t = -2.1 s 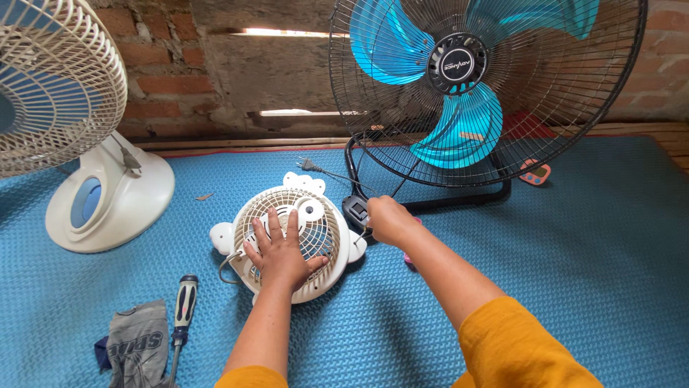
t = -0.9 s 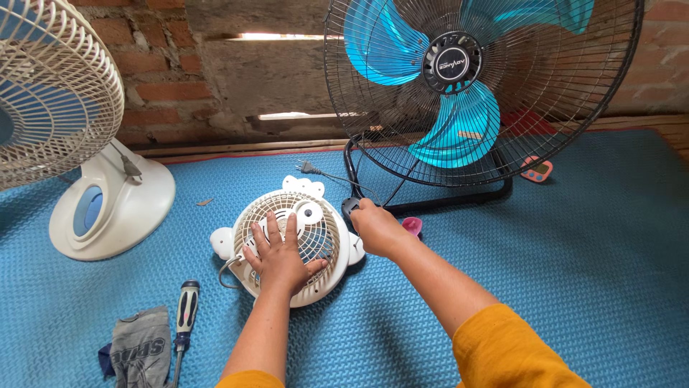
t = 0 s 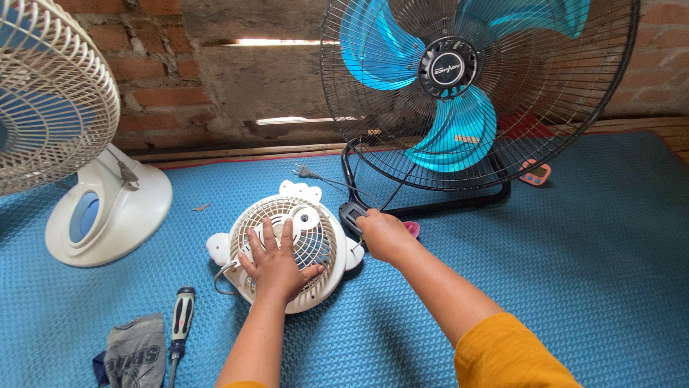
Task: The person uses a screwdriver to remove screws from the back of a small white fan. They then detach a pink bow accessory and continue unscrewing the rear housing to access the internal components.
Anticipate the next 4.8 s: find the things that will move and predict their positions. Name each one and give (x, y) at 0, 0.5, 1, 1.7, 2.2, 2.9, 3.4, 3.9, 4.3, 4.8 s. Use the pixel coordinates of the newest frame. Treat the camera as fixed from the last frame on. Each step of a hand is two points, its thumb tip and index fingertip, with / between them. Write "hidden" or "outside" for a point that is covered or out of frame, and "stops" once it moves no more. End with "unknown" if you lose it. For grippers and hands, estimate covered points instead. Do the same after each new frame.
right hand: (373, 239)/(365, 231) (349, 240)/(362, 232) (374, 238)/(368, 231) (361, 245)/(355, 224) (359, 226)/(378, 219) (355, 217)/(371, 218) (357, 241)/(347, 231) (357, 230)/(366, 228) (363, 240)/(354, 237) (374, 242)/(370, 239)

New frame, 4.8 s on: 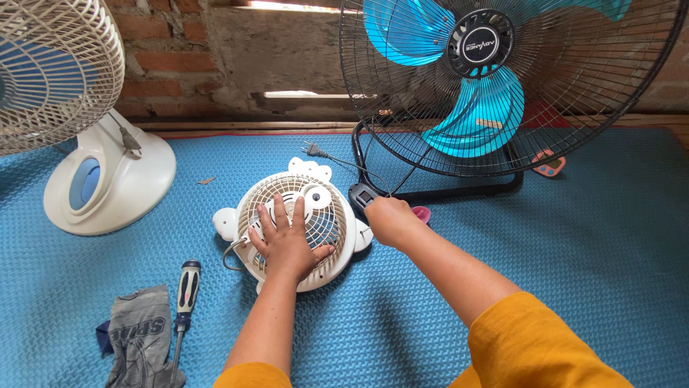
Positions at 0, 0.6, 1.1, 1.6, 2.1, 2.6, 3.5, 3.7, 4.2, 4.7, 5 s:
small white fan: (295, 231) (295, 229) (295, 230) (295, 230) (295, 229) (295, 229) (296, 227) (294, 227) (279, 223) (272, 226) (270, 225)
small black and yellow screwdriver: (372, 225) (375, 226) (370, 224) (374, 210) (361, 208) (343, 207) (334, 207) (334, 207) (315, 204) (312, 212) (317, 212)
left hand: (333, 253)/(301, 200) (334, 252)/(300, 198) (334, 252)/(300, 199) (333, 253)/(299, 199) (355, 225)/(342, 194) (353, 208)/(346, 196) (342, 210)/(334, 200) (341, 212)/(332, 201) (322, 204)/(310, 197) (309, 217)/(305, 215) (320, 209)/(304, 214)
right hand: (383, 225)/(379, 221) (373, 228)/(392, 216) (373, 224)/(373, 216) (363, 220)/(364, 195) (347, 216)/(350, 183) (371, 229)/(376, 221) (355, 236)/(352, 230) (354, 238)/(350, 233) (344, 222)/(343, 214) stops

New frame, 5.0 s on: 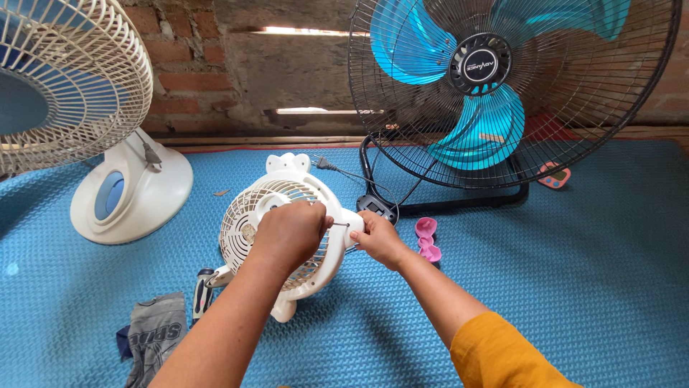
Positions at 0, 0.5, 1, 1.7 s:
small black and yellow screwdriver: (327, 222) (326, 219) (335, 221) (347, 222)
left hand: (331, 220)/(316, 224) (322, 219)/(322, 205) (333, 199)/(320, 207) (344, 218)/(341, 213)

